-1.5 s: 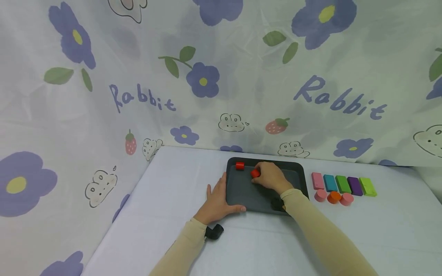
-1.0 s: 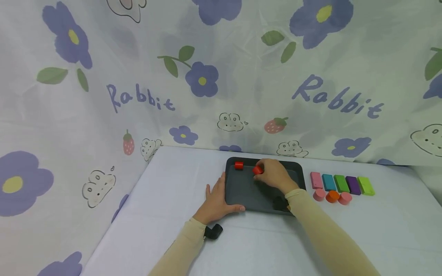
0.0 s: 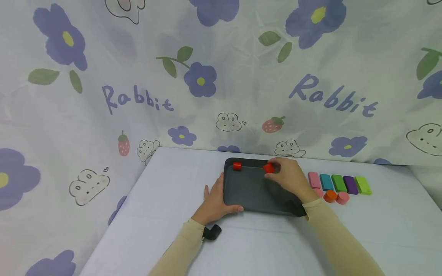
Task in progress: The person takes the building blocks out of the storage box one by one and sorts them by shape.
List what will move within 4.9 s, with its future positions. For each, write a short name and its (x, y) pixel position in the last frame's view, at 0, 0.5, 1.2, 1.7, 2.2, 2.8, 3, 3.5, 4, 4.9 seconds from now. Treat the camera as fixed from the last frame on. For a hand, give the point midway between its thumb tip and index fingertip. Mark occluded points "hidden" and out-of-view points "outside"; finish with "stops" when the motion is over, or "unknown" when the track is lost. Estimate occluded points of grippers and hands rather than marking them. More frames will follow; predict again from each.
red cylindrical block: (269, 169) (279, 171) (295, 175) (311, 180) (326, 183) (340, 186) (344, 187) (352, 190) (356, 192) (357, 197)
right hand: (260, 170) (271, 172) (287, 177) (302, 181) (317, 185) (332, 187) (337, 189) (345, 191) (350, 193) (353, 199)

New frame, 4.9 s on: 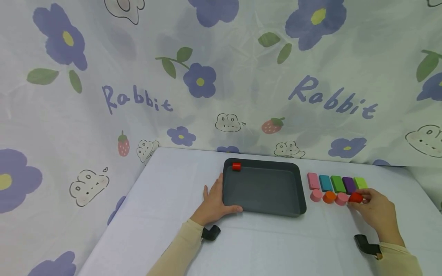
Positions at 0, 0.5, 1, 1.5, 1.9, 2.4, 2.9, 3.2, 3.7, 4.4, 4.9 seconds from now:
right hand: (352, 200) (350, 201) (350, 201) (351, 200) (351, 197) (342, 194) (332, 192) (319, 192) (303, 189) (289, 180) (280, 174)

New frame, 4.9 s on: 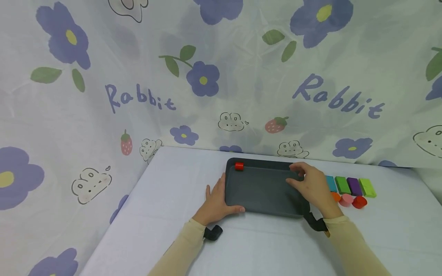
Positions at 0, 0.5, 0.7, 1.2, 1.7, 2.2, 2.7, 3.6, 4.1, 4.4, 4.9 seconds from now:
right hand: (283, 174) (271, 169) (267, 167) (252, 165) (243, 164) (235, 166) (233, 167) stops

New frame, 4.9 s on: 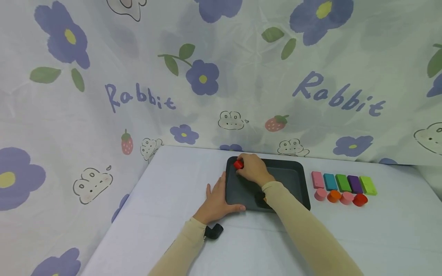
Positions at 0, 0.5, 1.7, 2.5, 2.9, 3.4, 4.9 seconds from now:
red cylindrical block: (238, 164) (240, 163) (250, 165) (257, 168) (264, 170) (272, 173) (320, 183)
right hand: (230, 166) (231, 166) (240, 166) (249, 170) (255, 171) (264, 174) (311, 183)

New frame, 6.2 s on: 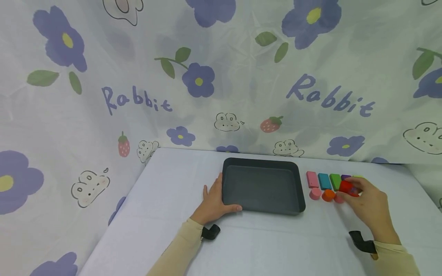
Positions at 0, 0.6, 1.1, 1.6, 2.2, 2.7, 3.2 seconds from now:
red cylindrical block: (346, 187) (361, 188) (371, 190) (371, 195) (368, 197) stops
right hand: (338, 189) (356, 190) (366, 191) (367, 196) (364, 199) (364, 199) unknown

